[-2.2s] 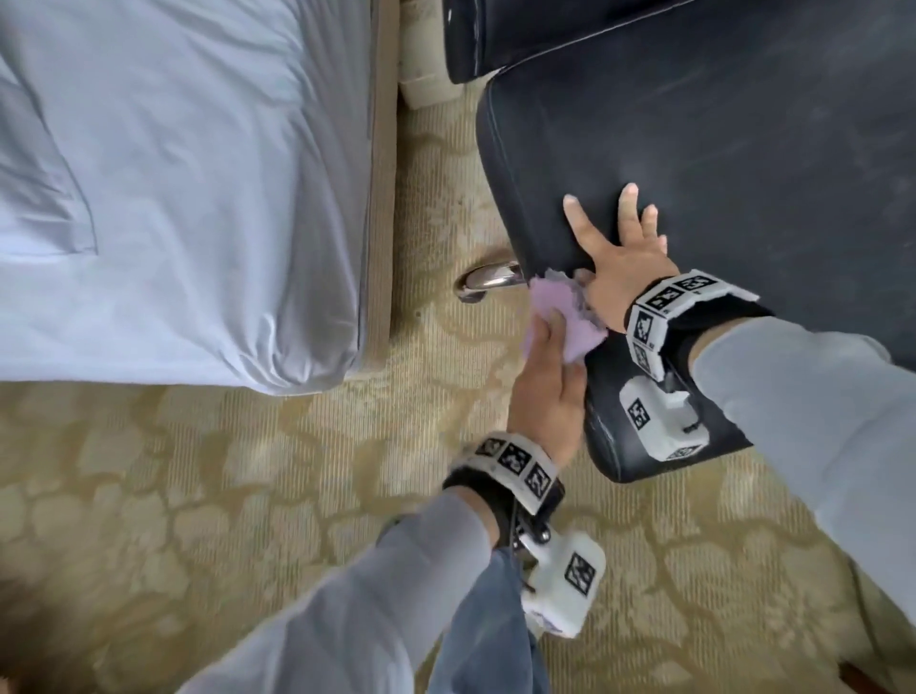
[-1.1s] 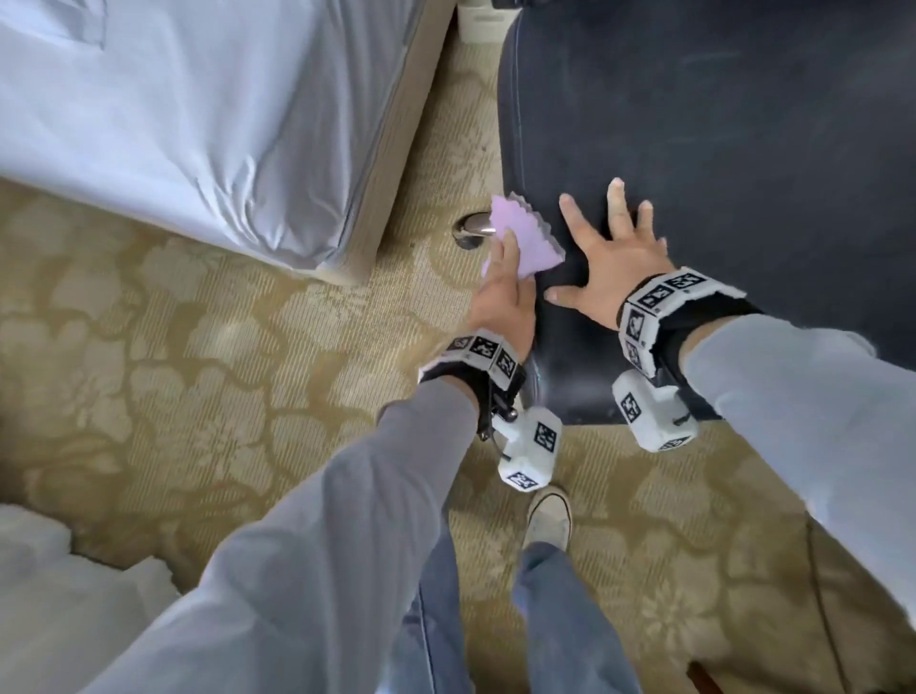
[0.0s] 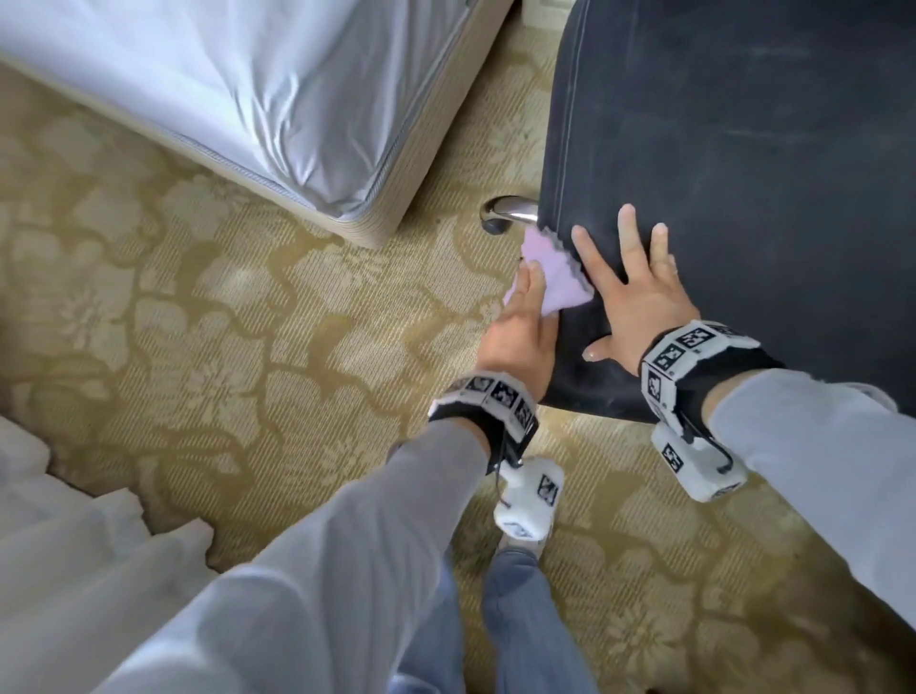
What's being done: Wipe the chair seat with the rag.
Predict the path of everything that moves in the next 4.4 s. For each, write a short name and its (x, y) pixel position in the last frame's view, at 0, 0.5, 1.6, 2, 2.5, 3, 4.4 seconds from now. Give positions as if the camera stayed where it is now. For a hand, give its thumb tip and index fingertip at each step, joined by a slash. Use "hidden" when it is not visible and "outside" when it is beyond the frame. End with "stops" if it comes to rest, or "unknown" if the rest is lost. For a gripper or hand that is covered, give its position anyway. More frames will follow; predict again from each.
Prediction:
pink rag: (551, 273) (553, 246) (552, 117) outside (607, 23) (639, 330) (542, 299)
black leather swivel chair: (744, 186) (768, 150) (827, 33) (852, 20) (855, 43) (868, 97) (779, 233)
left hand: (543, 315)/(530, 266) (555, 277)/(540, 237) (555, 127)/(550, 141) (600, 26)/outside (595, 68)/(597, 13) (603, 386)/(666, 318) (541, 344)/(567, 293)
right hand: (584, 352)/(583, 228) (588, 359)/(596, 226) (617, 170)/(665, 44) (618, 165)/(666, 43) (737, 176)/(796, 71) (770, 236)/(818, 154) (684, 326)/(726, 248)

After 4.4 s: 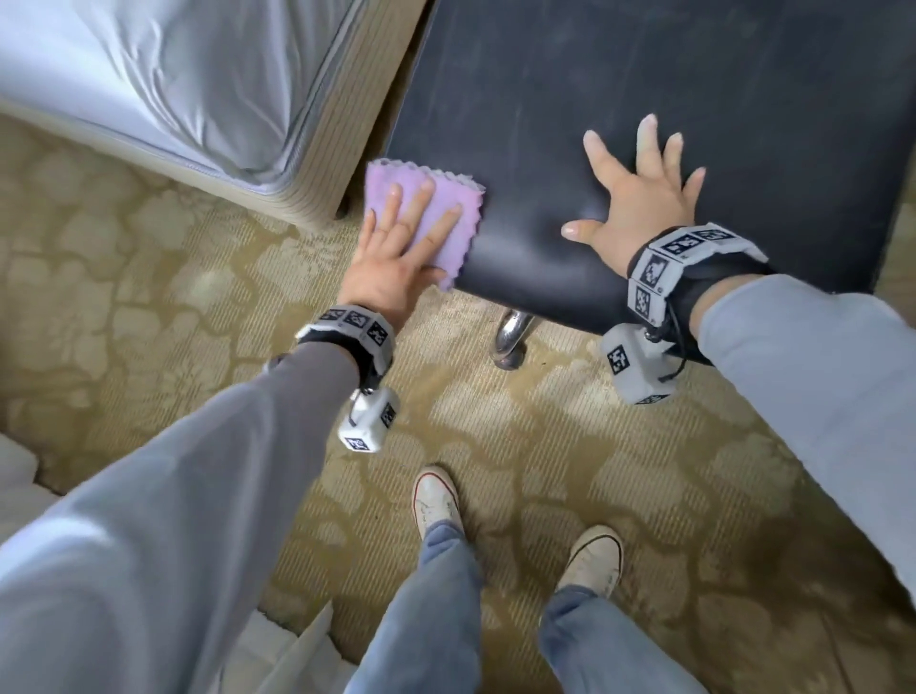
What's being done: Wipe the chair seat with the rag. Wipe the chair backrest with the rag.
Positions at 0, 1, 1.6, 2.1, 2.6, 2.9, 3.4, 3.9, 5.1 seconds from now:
pink rag: (424, 217) (501, 236) (504, 142) outside outside outside outside outside hidden
black leather swivel chair: (644, 114) (675, 67) outside outside outside outside outside outside outside
left hand: (435, 268)/(446, 207) (530, 314)/(530, 231) (528, 176)/(542, 129) (710, 13)/outside (721, 18)/outside outside outside/(697, 7) unknown
right hand: (567, 226)/(591, 136) (570, 230)/(592, 143) (555, 235)/(581, 137) (594, 215)/(614, 151) (683, 144)/(784, 44) (696, 157)/(787, 45) (719, 38)/outside outside unknown

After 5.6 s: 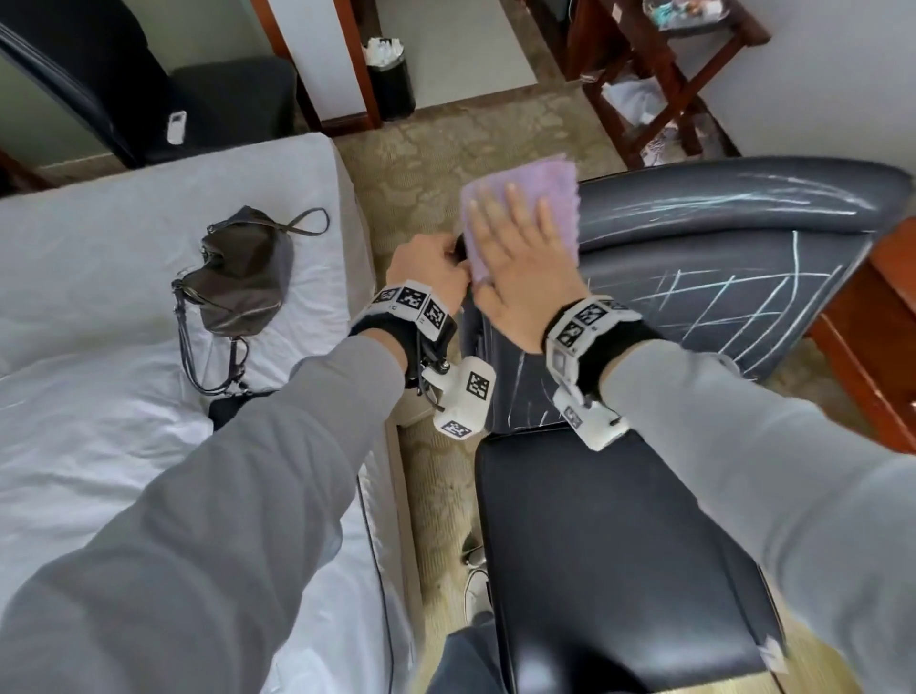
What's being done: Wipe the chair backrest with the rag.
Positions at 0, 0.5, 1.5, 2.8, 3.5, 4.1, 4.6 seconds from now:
pink rag: (522, 212) (583, 192) (686, 168) (593, 197) (792, 178) (846, 188) (690, 181)
black leather swivel chair: (623, 422) (615, 413) (618, 404) (624, 405) stops
left hand: (473, 260)/(471, 277) (481, 234)/(471, 220) (485, 238)/(450, 231) (543, 238)/(519, 209) (631, 230)/(607, 176) (635, 220)/(611, 174) (621, 223)/(602, 172)
right hand: (480, 282)/(480, 214) (552, 251)/(524, 172) (623, 234)/(640, 131) (597, 237)/(597, 148) (791, 205)/(805, 129) (869, 213)/(891, 143) (674, 227)/(687, 142)

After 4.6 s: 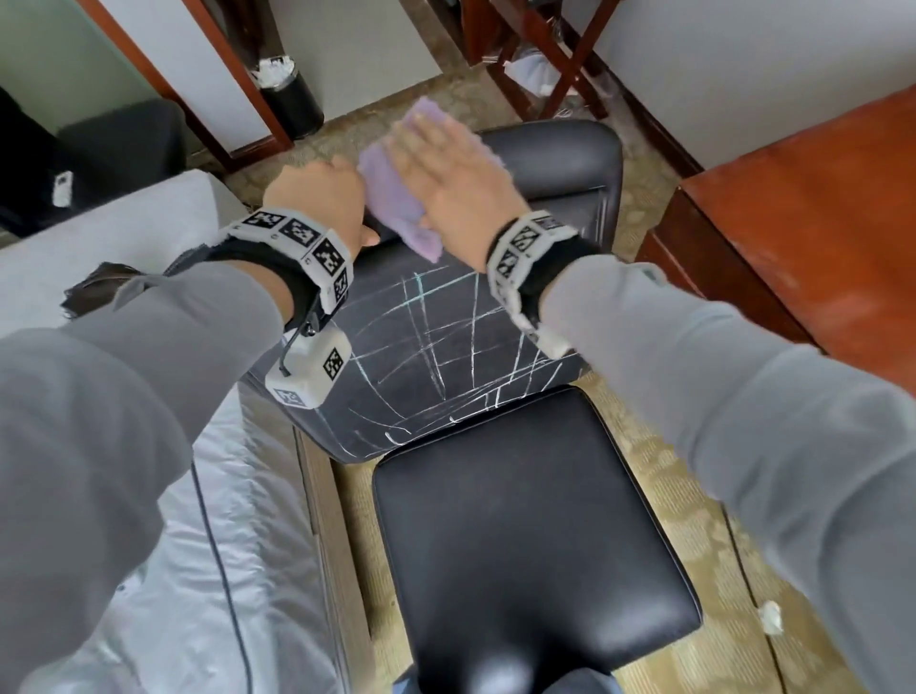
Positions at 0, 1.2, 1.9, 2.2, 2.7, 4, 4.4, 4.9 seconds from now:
pink rag: (415, 176) (491, 183) (462, 252) (332, 306) (284, 340) (376, 394) (397, 404) (469, 339)
black leather swivel chair: (487, 401) (489, 404) (460, 418) (439, 429) (400, 457) (464, 437) (487, 422) (503, 419)
left hand: (367, 230)/(329, 182) (372, 232)/(324, 187) (226, 296)/(187, 255) (195, 294)/(184, 272) (186, 301)/(176, 258) (321, 398)/(298, 360) (332, 398)/(324, 351) (355, 387)/(341, 341)
right hand: (417, 226)/(395, 136) (527, 248)/(489, 162) (482, 296)/(454, 227) (338, 348)/(304, 300) (319, 391)/(256, 335) (385, 411)/(339, 389) (421, 417)/(372, 400) (486, 362)/(447, 327)

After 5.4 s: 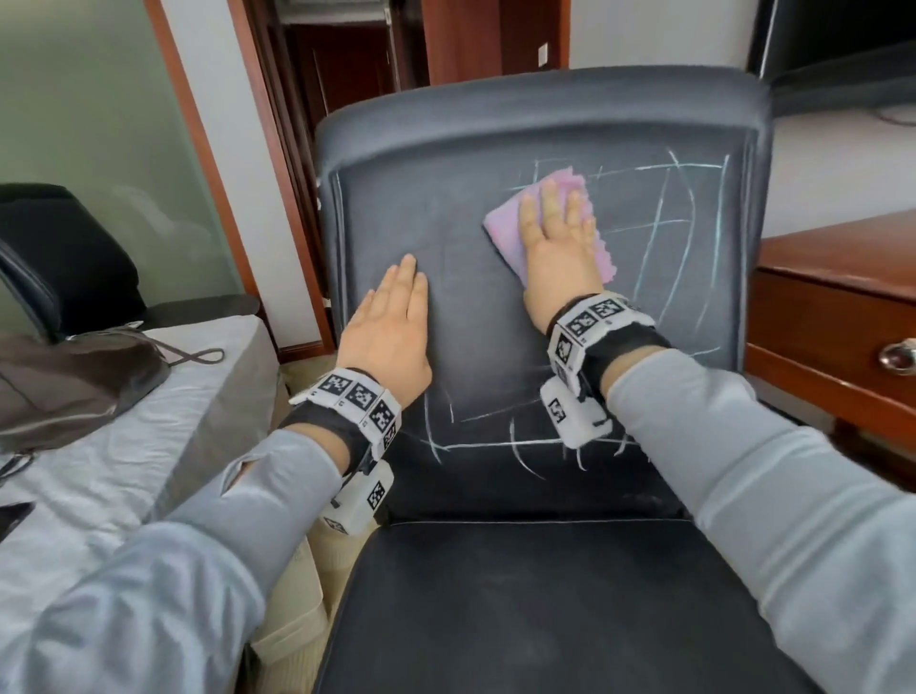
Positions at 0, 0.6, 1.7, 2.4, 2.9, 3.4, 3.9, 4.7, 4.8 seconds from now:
pink rag: (547, 229) (446, 278) (513, 193) (647, 194) (630, 168) (576, 187) (646, 216) (577, 294) (582, 295)
black leather swivel chair: (537, 422) (505, 423) (503, 421) (512, 425) (510, 421) stops
left hand: (407, 347)/(416, 268) (397, 335)/(388, 264) (447, 300)/(431, 266) (484, 285)/(456, 223) (544, 293)/(521, 216) (544, 296)/(523, 216) (546, 290)/(524, 217) (535, 287)/(524, 219) (535, 287)/(525, 219)
right hand: (541, 275)/(525, 195) (447, 324)/(412, 256) (519, 237)/(487, 160) (645, 241)/(644, 156) (624, 214)/(613, 134) (565, 203)/(569, 140) (614, 238)/(646, 176) (538, 327)/(556, 272) (558, 329)/(564, 272)

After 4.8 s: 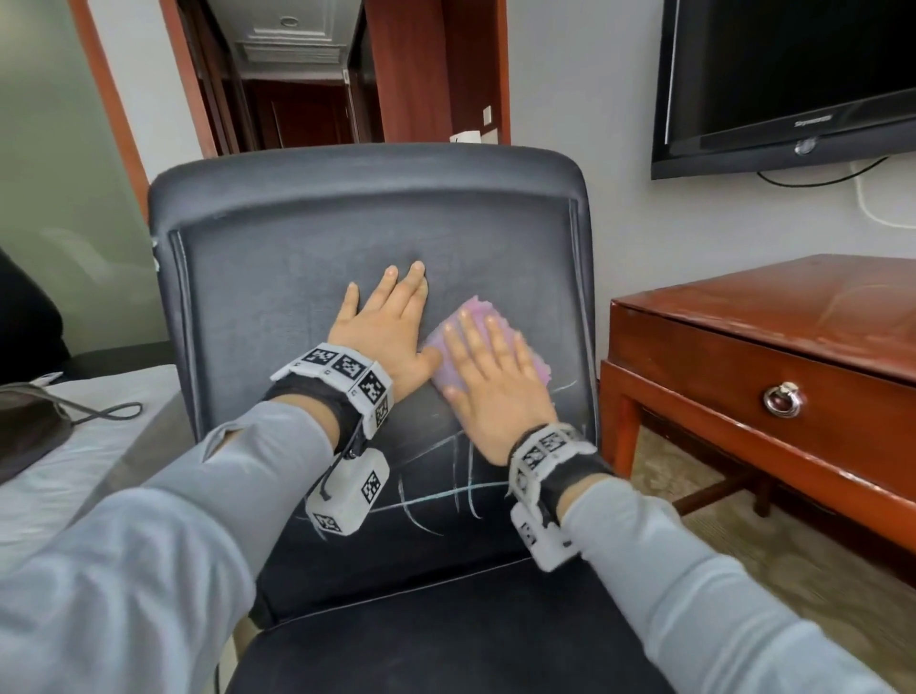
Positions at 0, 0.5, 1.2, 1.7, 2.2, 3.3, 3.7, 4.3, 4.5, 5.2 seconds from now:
pink rag: (482, 346) (492, 353) (497, 404) (551, 392) (576, 417) (543, 444) (551, 430) (537, 440) (462, 489) (469, 492)
black leather swivel chair: (408, 472) (412, 469) (411, 476) (415, 473) (401, 476) (402, 481) (411, 496) (439, 503) (422, 513) (409, 516)
left hand: (432, 340)/(423, 273) (430, 350)/(424, 280) (442, 404)/(438, 327) (438, 410)/(439, 328) (469, 420)/(494, 351) (477, 425)/(493, 352) (524, 495)/(559, 450) (533, 509)/(583, 462) (438, 532)/(495, 500) (455, 533)/(498, 498)
right hand: (460, 381)/(465, 324) (469, 385)/(482, 328) (473, 443)/(485, 380) (521, 418)/(550, 362) (545, 457)/(601, 402) (536, 483)/(535, 404) (560, 473)/(557, 409) (586, 401)/(616, 363) (574, 446)/(583, 422) (559, 439)/(572, 440)

